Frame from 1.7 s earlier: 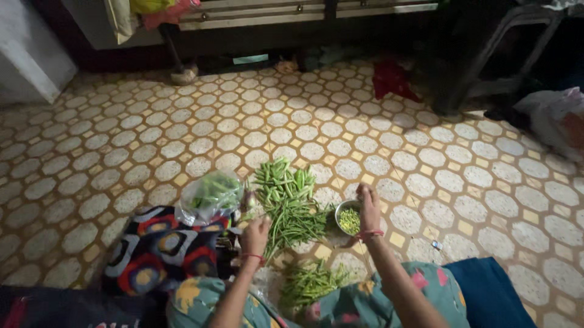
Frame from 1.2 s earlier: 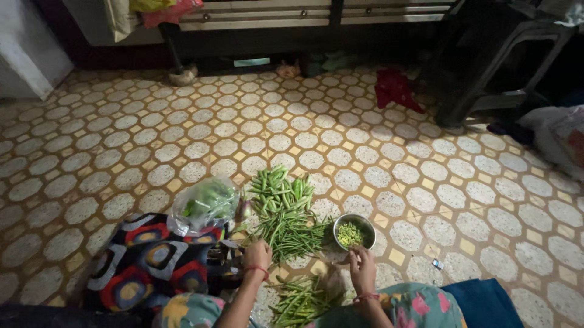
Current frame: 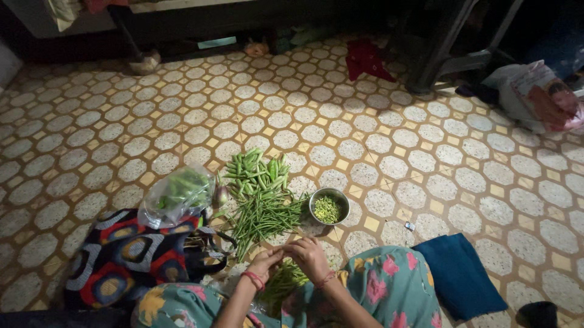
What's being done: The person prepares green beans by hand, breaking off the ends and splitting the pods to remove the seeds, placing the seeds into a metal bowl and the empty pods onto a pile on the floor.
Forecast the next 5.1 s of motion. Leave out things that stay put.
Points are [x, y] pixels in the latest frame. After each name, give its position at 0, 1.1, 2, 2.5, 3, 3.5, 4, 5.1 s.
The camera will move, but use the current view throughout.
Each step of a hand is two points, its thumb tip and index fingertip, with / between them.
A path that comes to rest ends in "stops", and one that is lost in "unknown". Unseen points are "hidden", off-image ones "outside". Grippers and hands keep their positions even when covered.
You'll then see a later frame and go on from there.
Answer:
left hand: [283, 249]/[287, 248] [279, 240]/[283, 241] [275, 240]/[276, 237] [277, 241]/[276, 238] [277, 242]/[277, 240] [280, 243]/[279, 242] [278, 243]/[279, 240] [277, 243]/[279, 247]
right hand: [288, 255]/[285, 248] [286, 232]/[283, 233] [284, 240]/[282, 237] [284, 243]/[286, 239] [282, 244]/[284, 241] [283, 244]/[283, 246] stops

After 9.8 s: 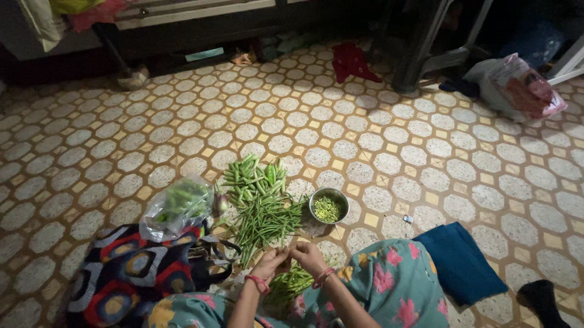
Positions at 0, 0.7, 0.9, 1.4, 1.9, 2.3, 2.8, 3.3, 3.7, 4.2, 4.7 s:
left hand: [287, 247]/[290, 254] [280, 244]/[283, 246] [279, 244]/[282, 245] [281, 246]/[284, 246] [281, 247]/[283, 246] [282, 248]/[286, 248] [278, 249]/[281, 245] [259, 233]/[288, 233] [281, 236]/[307, 228] [256, 235]/[277, 230] [258, 239]/[269, 235]
right hand: [290, 251]/[289, 253] [287, 247]/[291, 249] [286, 250]/[290, 254] [288, 249]/[291, 255] [291, 248]/[289, 253] [289, 248]/[288, 255] [297, 243]/[298, 251] [322, 235]/[309, 243] [308, 234]/[299, 234] [319, 251]/[322, 252] [338, 184]/[330, 179]

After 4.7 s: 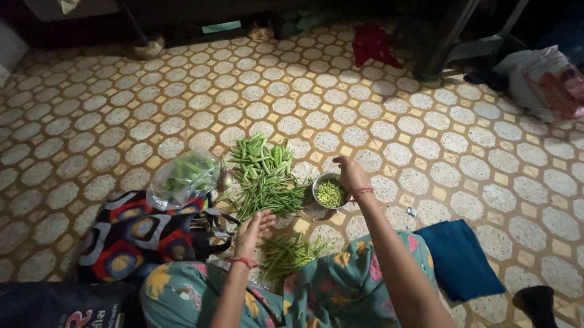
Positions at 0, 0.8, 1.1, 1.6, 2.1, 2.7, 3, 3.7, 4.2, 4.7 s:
green bean pod: hidden hidden hidden [303, 192] [297, 178] [316, 205] [317, 204] [305, 208] [312, 208] [315, 209]
left hand: [256, 213]/[267, 210] [276, 205]/[276, 206] [288, 205]/[290, 207] [306, 205]/[306, 205] [298, 179]/[298, 177] [313, 209]/[313, 203] [314, 208]/[314, 203] [302, 198]/[303, 196] [308, 210]/[309, 204] [312, 211]/[311, 206]
right hand: [340, 168]/[333, 161] [316, 215]/[317, 212] [315, 215]/[314, 212] [317, 214]/[318, 212] [320, 210]/[320, 207] [323, 210]/[321, 201] [323, 209]/[322, 204] [309, 220]/[310, 220] [317, 210]/[315, 209] [316, 209]/[314, 210]

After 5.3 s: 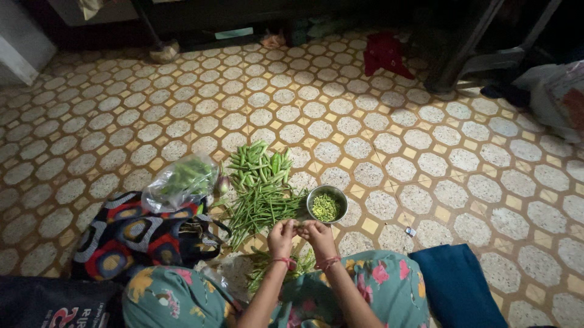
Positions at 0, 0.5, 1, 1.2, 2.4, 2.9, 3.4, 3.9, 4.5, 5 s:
green bean pod: [297, 226] [291, 223] [294, 228] [295, 226] [299, 232] [295, 233] [296, 233] [297, 234] [298, 237] [299, 238]
left hand: [290, 221]/[293, 221] [280, 218]/[284, 217] [286, 221]/[291, 221] [289, 227]/[292, 225] [298, 227]/[295, 228] [293, 225]/[293, 224] [291, 225]/[292, 223] [296, 228]/[296, 235] [292, 227]/[290, 231] [291, 227]/[292, 231]
right hand: [308, 223]/[304, 223] [305, 228]/[307, 228] [297, 230]/[299, 228] [299, 229]/[301, 227] [301, 229]/[300, 229] [299, 230]/[298, 232] stops

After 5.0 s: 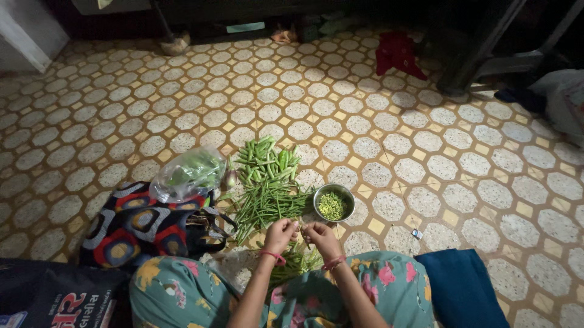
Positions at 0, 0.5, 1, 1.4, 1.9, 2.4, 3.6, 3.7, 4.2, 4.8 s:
green bean pod: [304, 234] [301, 234] [302, 230] [300, 229] [301, 226] [302, 227] [300, 225] [300, 225] [299, 226] [302, 223]

